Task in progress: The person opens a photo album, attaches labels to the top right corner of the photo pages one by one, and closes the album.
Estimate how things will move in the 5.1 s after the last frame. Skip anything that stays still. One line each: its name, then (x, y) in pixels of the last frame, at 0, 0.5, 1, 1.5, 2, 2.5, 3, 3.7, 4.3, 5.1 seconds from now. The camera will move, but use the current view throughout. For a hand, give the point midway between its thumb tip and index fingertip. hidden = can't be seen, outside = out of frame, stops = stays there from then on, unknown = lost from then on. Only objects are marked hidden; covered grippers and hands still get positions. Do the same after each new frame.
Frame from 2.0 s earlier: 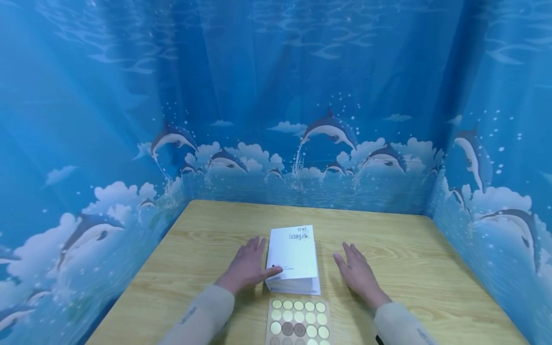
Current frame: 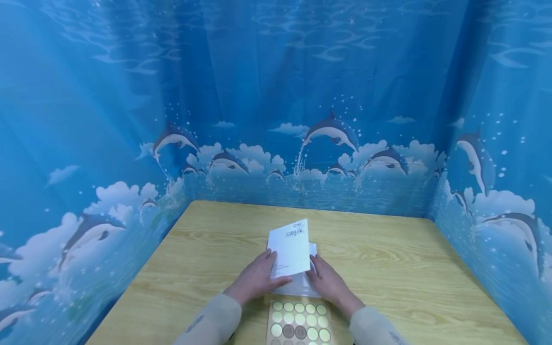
white photo album: (292, 261) (291, 262) (287, 262) (280, 261) (273, 261) (269, 261) stops
left hand: (282, 266) (281, 262) (270, 255) (251, 249) (227, 248) (215, 260) (227, 264) (272, 270) (270, 265) (263, 263)

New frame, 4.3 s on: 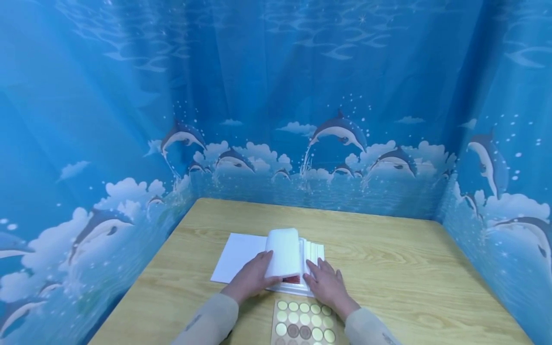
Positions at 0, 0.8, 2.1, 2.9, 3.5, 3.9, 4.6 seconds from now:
white photo album: (274, 261) (274, 263) (269, 264) (273, 266) (285, 267) (292, 271) (298, 272)
left hand: (276, 265) (268, 262) (227, 249) (235, 270) (245, 273) (255, 278) (256, 285)

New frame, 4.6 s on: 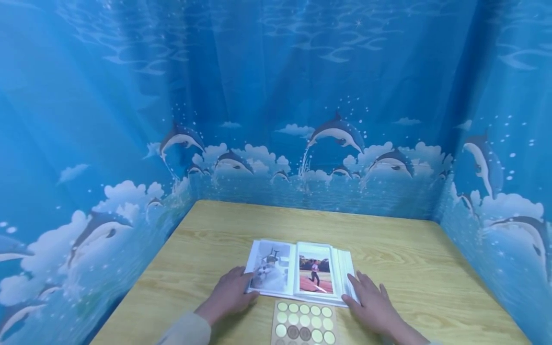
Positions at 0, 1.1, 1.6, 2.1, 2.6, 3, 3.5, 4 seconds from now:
sheet of round gold stickers: (304, 326) (304, 326) (303, 323) (301, 309) (306, 269) (309, 255) (315, 248) (318, 246)
left hand: (256, 286) (274, 326) (280, 317) (281, 292) (286, 260) (287, 248) (291, 249) (296, 255)
right hand: (345, 287) (331, 332) (327, 332) (327, 316) (331, 267) (336, 251) (342, 244) (344, 241)

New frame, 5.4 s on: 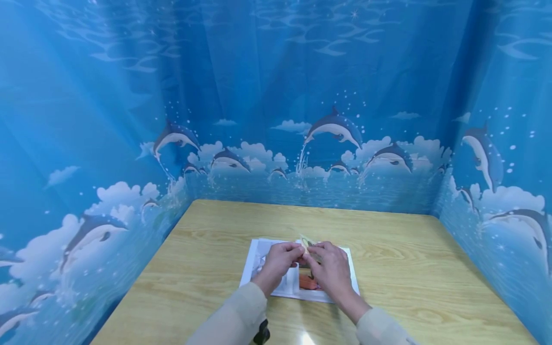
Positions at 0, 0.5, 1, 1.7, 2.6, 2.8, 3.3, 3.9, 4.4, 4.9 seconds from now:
right hand: (306, 253) (305, 252) (307, 252) (308, 255) (311, 255) (311, 254) (312, 255) (309, 257) (316, 253) (323, 252)

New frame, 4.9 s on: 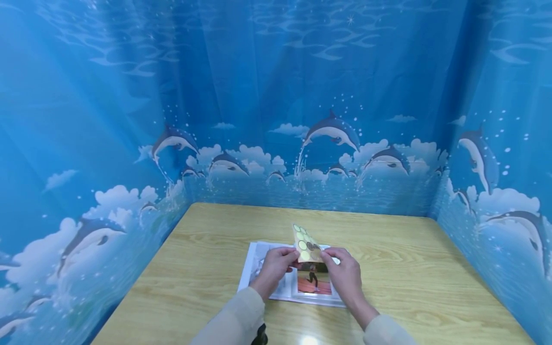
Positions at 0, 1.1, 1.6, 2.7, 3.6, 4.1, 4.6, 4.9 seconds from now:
sheet of round gold stickers: (307, 246) (281, 246) (239, 242) (221, 246) stops
round gold sticker: (321, 253) (330, 254) (331, 256) (324, 256) (315, 250) (305, 245) (298, 242) (295, 239)
left hand: (300, 253) (262, 248) (223, 251) (228, 250) (260, 262) (262, 269) (264, 275) unknown
right hand: (321, 254) (333, 254) (335, 257) (326, 257) (317, 250) (307, 245) (301, 241) (296, 238)

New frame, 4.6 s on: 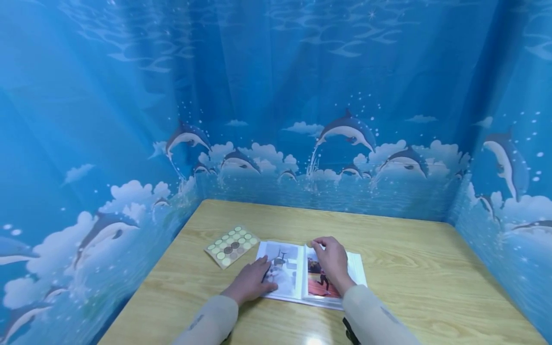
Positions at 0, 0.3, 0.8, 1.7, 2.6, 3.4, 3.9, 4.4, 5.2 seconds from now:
round gold sticker: (310, 243) (306, 240) (298, 239) (297, 245) hidden hidden hidden hidden hidden
right hand: (312, 243) (308, 239) (299, 239) (297, 245) (290, 254) (286, 260) stops

